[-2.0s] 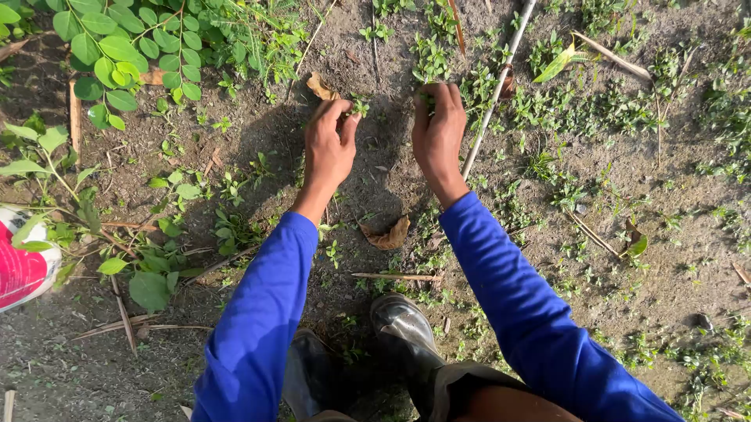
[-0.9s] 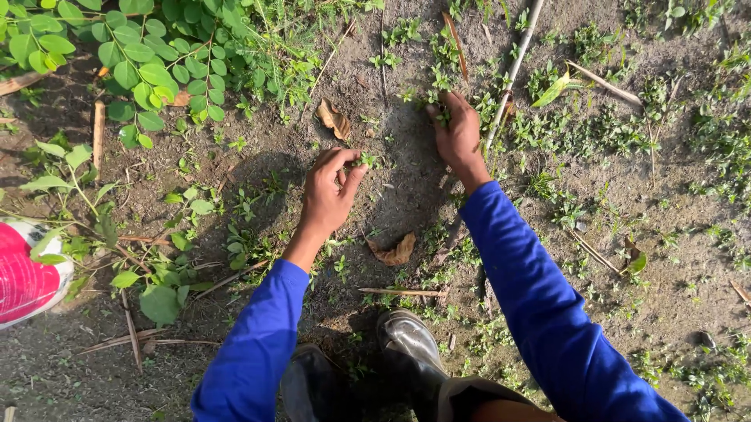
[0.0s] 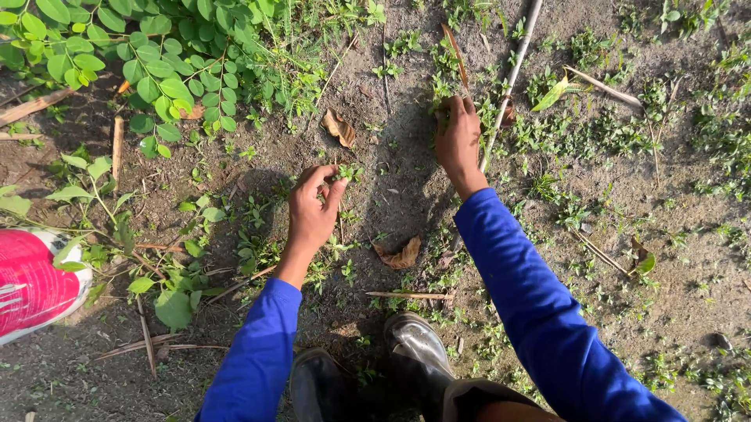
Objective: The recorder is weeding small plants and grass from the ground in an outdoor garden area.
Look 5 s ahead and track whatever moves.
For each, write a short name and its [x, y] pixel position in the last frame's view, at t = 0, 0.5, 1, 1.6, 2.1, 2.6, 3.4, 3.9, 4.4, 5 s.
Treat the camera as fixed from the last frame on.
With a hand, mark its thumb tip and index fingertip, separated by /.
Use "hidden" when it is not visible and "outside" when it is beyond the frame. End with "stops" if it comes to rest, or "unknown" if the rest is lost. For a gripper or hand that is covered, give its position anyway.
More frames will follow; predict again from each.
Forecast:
flat pointed bamboo piece: hidden hidden hidden hidden hidden hidden [281, 404] [258, 378] [239, 366] [257, 327]
small green weed sprig: [346, 172] [338, 183] [300, 200] hidden hidden hidden hidden hidden hidden hidden
small clump of weeds: [442, 103] [433, 98] [381, 152] hidden hidden hidden hidden hidden hidden hidden
left hand: [343, 178]/[338, 172] [339, 191]/[333, 187] [297, 208]/[294, 197] [243, 275]/[245, 260] [221, 331]/[220, 313] [196, 410]/[189, 395] [256, 405]/[244, 397] [270, 390]/[262, 381] [263, 390]/[257, 384] [244, 384]/[234, 380]
right hand: [440, 109]/[446, 105] [429, 101]/[433, 112] [385, 162]/[386, 169] [324, 201]/[310, 198] [261, 213]/[247, 196] [219, 293]/[190, 288] [269, 359]/[255, 355] [246, 343]/[247, 334] [235, 353]/[222, 347] [252, 346]/[239, 343]

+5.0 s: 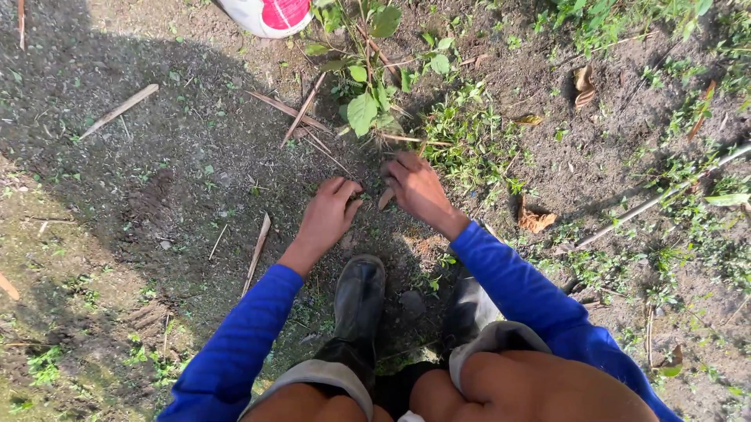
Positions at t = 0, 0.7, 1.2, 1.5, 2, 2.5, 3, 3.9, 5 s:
left hand: [360, 201]/[357, 191] [353, 180]/[348, 174] [316, 199]/[314, 182] [312, 193]/[314, 187] [368, 220]/[372, 212] [389, 218]/[399, 212] [435, 191]/[442, 182] [416, 292]/[416, 282] [466, 162]/[478, 142]
right hand: [388, 182]/[385, 169] [386, 192]/[381, 176] [444, 155]/[443, 146] [408, 188]/[405, 173] [427, 197]/[426, 189] [425, 203]/[422, 194] [459, 240]/[463, 230] [436, 281]/[440, 272] [466, 249]/[468, 237]

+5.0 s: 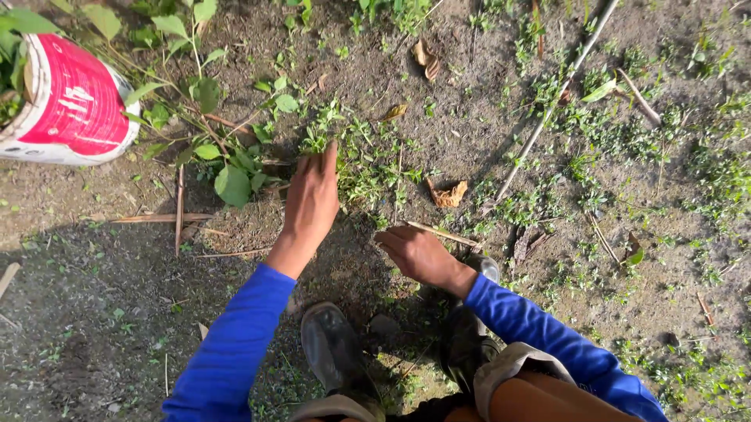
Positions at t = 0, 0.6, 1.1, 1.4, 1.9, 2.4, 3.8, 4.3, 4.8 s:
long gray stick: [555, 103] [555, 103] [555, 103] [555, 103] [566, 83] [555, 78] stops
tuft of grassy weeds: hidden hidden [588, 102] [572, 105] [568, 108] [443, 132] hidden hidden hidden
left hand: [335, 177]/[333, 154] [399, 187]/[414, 176] [526, 184]/[528, 172] [565, 209]/[562, 198] [546, 207]/[543, 200] [442, 204]/[435, 191] [384, 185]/[376, 162] [356, 176]/[352, 173] [364, 181]/[357, 171]
right hand: [383, 251]/[378, 240] [543, 175]/[544, 168] [572, 115]/[578, 115] [562, 115]/[567, 114] [567, 117]/[572, 109] [455, 162]/[461, 158] [504, 92]/[505, 93] [456, 106]/[457, 101] [409, 160]/[398, 133]

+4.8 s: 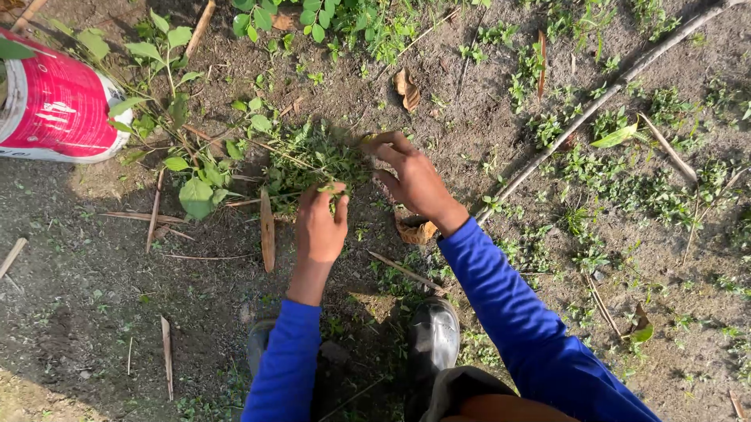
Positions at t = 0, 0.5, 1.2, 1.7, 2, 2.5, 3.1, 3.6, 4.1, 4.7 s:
left hand: [343, 196]/[338, 187] [356, 184]/[352, 174] [309, 216]/[308, 208] [300, 235]/[299, 227] [356, 252]/[357, 236] [381, 278]/[381, 259] [377, 269]/[379, 263] [387, 283]/[395, 273] [383, 254]/[379, 250] [361, 238]/[358, 231]
right hand: [374, 180]/[363, 153] [385, 183]/[380, 166] [360, 164]/[362, 155] [328, 205]/[315, 182] [401, 251]/[391, 239] [426, 265]/[419, 251] [418, 276]/[408, 264] [412, 259]/[412, 248] [391, 252]/[384, 236] [375, 215]/[378, 202]

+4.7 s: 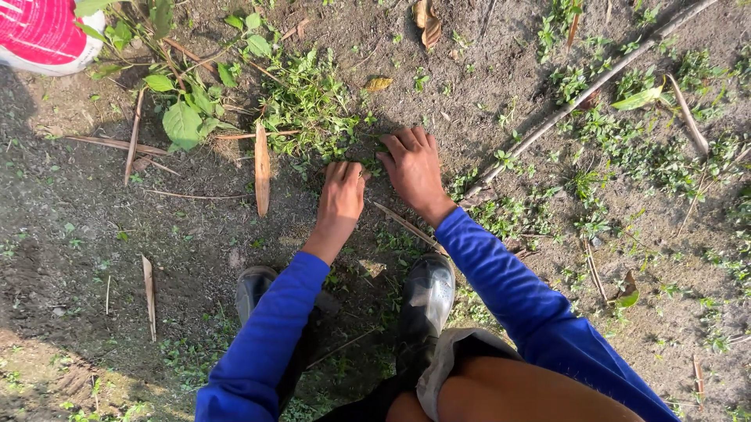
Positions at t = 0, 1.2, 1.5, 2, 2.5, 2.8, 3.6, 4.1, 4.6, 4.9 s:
curled orange-brown dry leaf: hidden [381, 186] [297, 105] [284, 108] stops
crumpled tan dry leaf: [427, 23] [427, 23] [427, 23] [331, 63] [350, 89] stops
narrow reddish bamboo strip: [575, 23] [575, 23] [575, 23] [575, 23] [575, 23] [575, 23] [575, 23] [575, 23] outside outside
handful of leafy weeds and grass: hidden hidden hidden hidden hidden hidden [582, 32] [589, 31] [613, 7] outside
left hand: [361, 178]/[359, 170] [375, 184]/[379, 168] [293, 114]/[288, 102] [334, 116]/[323, 78] [389, 135]/[394, 112] [429, 88]/[431, 69] [422, 86]/[422, 82] [432, 100]/[434, 65] [486, 89]/[493, 67] [524, 57]/[536, 39]
right hand: [379, 153]/[384, 139] [397, 181]/[392, 167] [434, 89]/[436, 84] [360, 89]/[349, 66] [481, 68]/[491, 54] [485, 50]/[491, 48] [500, 101]/[503, 98] [572, 42]/[592, 30] [600, 21]/[605, 28] [600, 16]/[609, 10]

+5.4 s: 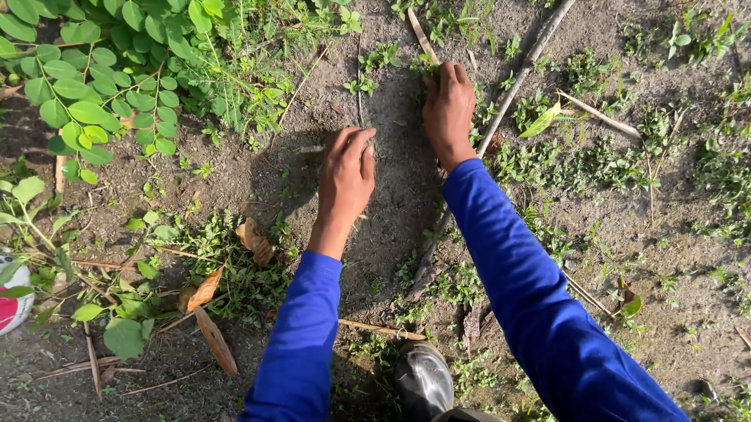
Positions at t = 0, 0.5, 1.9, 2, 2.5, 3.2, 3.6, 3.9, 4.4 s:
handful of leafy weeds and grass: [427, 70] [390, 66] [477, 30] [474, 28] [521, 9] outside outside outside outside
left hand: [369, 148]/[372, 132] [366, 100]/[363, 87] [365, 136]/[364, 130] [358, 156]/[357, 151] [339, 159]/[338, 150] [341, 152]/[337, 145] [333, 142]/[329, 135] [325, 130]/[324, 122] [320, 125]/[319, 114]
right hand: [433, 75]/[439, 76] [396, 75]/[404, 58] [466, 45]/[481, 39] [464, 37]/[485, 31] [505, 9]/[505, 20] outside [357, 6]/[357, 9] [310, 5]/outside outside

